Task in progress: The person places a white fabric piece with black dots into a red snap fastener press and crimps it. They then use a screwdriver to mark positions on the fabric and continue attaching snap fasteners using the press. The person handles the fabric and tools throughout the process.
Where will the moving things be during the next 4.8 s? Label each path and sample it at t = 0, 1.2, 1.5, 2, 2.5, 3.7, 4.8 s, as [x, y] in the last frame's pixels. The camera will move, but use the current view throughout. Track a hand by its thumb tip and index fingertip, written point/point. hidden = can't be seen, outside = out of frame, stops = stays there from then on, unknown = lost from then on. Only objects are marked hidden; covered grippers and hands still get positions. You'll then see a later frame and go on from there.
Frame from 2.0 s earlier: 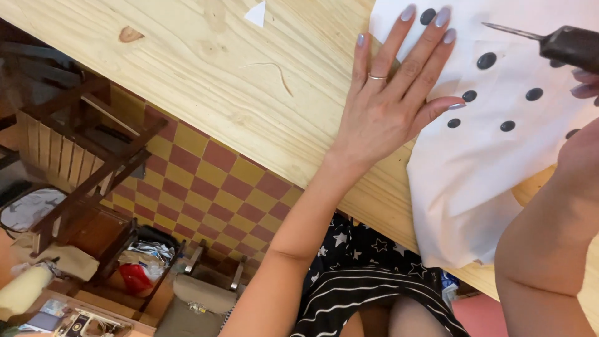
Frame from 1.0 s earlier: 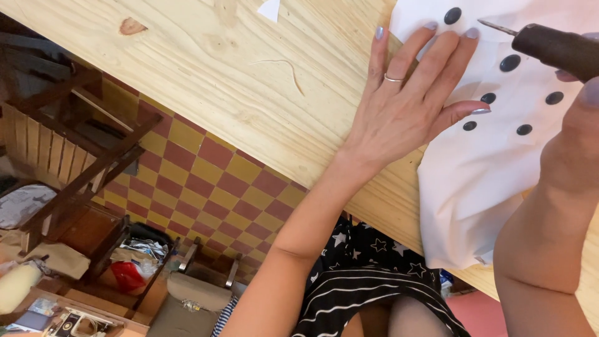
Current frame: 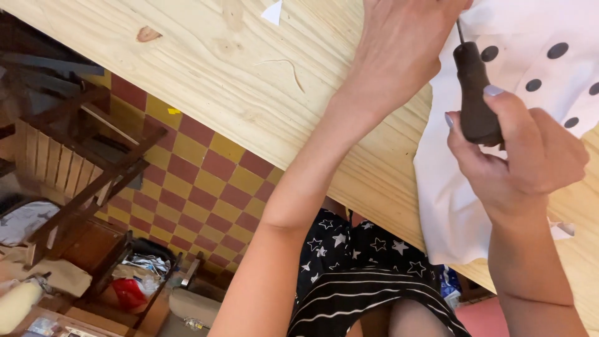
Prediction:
white fabric piece with black snaps and a printed side: [524, 84] [533, 112] [539, 114] [544, 117] [548, 122] [526, 110] [539, 88]
awl with dark wooden handle: [475, 89] [418, 98] [418, 98] [418, 98] [418, 98] [406, 124] [422, 106]
left hand: [406, 41]/[452, 12] [428, 29]/[459, 30] [438, 28]/[457, 17] [445, 26]/[452, 29] [458, 14]/[458, 11] [435, 8]/outside outside
right hand: [461, 102]/[496, 97] [388, 130]/[451, 58] [387, 130]/[453, 55] [391, 110]/[448, 59] [405, 125]/[449, 50] [395, 123]/[433, 71] [432, 70]/[423, 91]

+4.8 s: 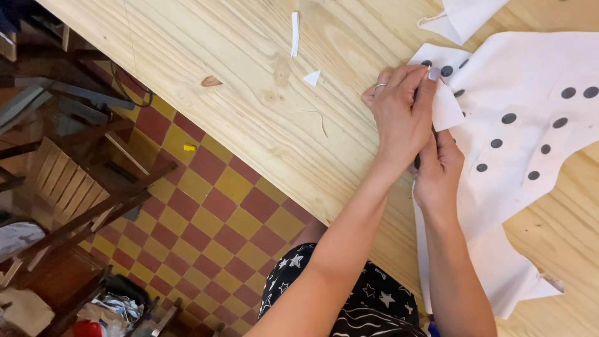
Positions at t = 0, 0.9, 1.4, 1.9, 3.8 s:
white fabric piece with black snaps and a printed side: [505, 150] [504, 151] [500, 150] [480, 146] [480, 146]
awl with dark wooden handle: [418, 157] [584, 197] hidden hidden hidden
left hand: [433, 74]/[435, 79] [426, 90]/[432, 70] [419, 65]/[411, 63] [384, 65]/[382, 54] [390, 86]/[423, 72]
right hand: [426, 130]/[419, 146] [565, 201]/[586, 179] unknown

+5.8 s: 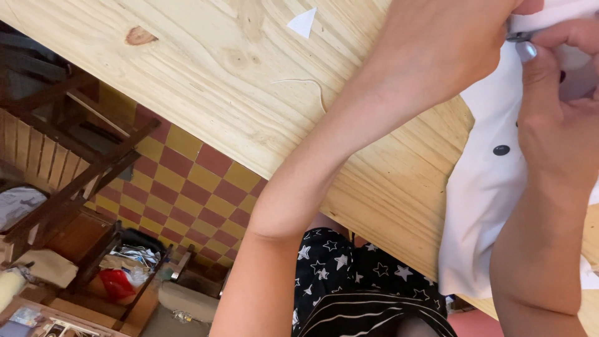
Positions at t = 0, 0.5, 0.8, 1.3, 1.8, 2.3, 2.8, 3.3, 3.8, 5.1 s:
white fabric piece with black snaps and a printed side: [496, 140] [498, 137] [496, 138] [509, 130] [511, 129] [516, 131] [527, 108] [596, 72] outside outside
right hand: [540, 39]/[535, 46] [531, 44]/[531, 50] [533, 45]/[544, 34] [544, 26]/[526, 61] [562, 36]/[522, 78] [550, 35]/[530, 47] [538, 53]/[535, 41] [522, 65]/[533, 53] [531, 47]/[526, 56] [527, 45]/[527, 33]

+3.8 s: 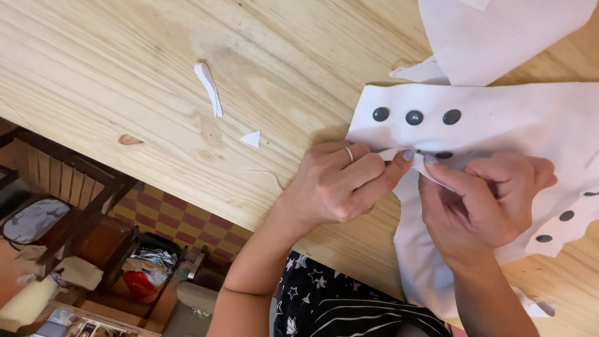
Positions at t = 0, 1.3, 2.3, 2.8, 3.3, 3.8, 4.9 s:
white fabric piece with black snaps and a printed side: [491, 150] [552, 221] [548, 229] [572, 309] outside hidden outside
left hand: [395, 150]/[404, 154] [380, 124]/[363, 91] [407, 158]/[430, 163] [436, 284]/[441, 261] outside unknown
right hand: [441, 147]/[430, 164] [430, 155]/[423, 154] [439, 156]/[465, 158] [498, 225]/[457, 226] outside outside outside

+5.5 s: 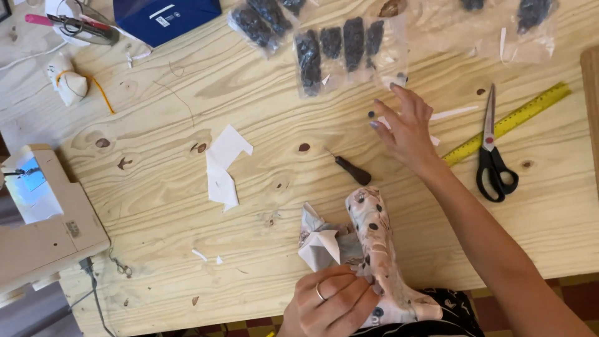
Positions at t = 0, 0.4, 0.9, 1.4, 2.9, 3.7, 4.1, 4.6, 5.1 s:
white fabric piece with black snaps and a printed side: [370, 253] [369, 226] [358, 237] outside outside outside outside outside outside
small black snap fastener socket: hidden hidden hidden [285, 300] outside outside outside outside hidden
left hand: [369, 291]/[375, 289] [370, 262]/[376, 261] [355, 267]/[359, 266] [261, 333]/outside outside outside outside outside outside
right hand: [374, 123]/[376, 103] [374, 84]/[376, 83] [379, 79]/[381, 85] [296, 293]/[293, 292] outside outside outside outside outside

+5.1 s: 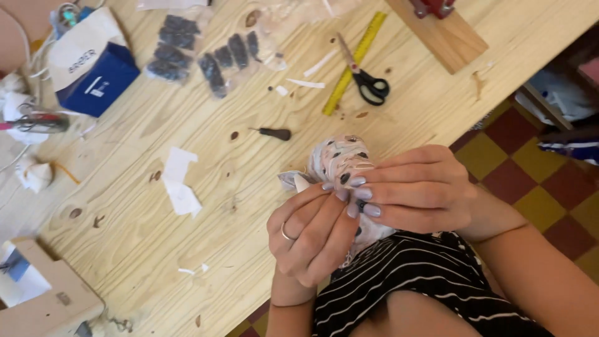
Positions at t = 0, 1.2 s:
white fabric piece with black snaps and a printed side: [344, 187] [454, 48]
left hand: [354, 204]/[360, 208] [451, 4]/[452, 0]
right hand: [366, 202]/[363, 215] [462, 7]/[459, 6]

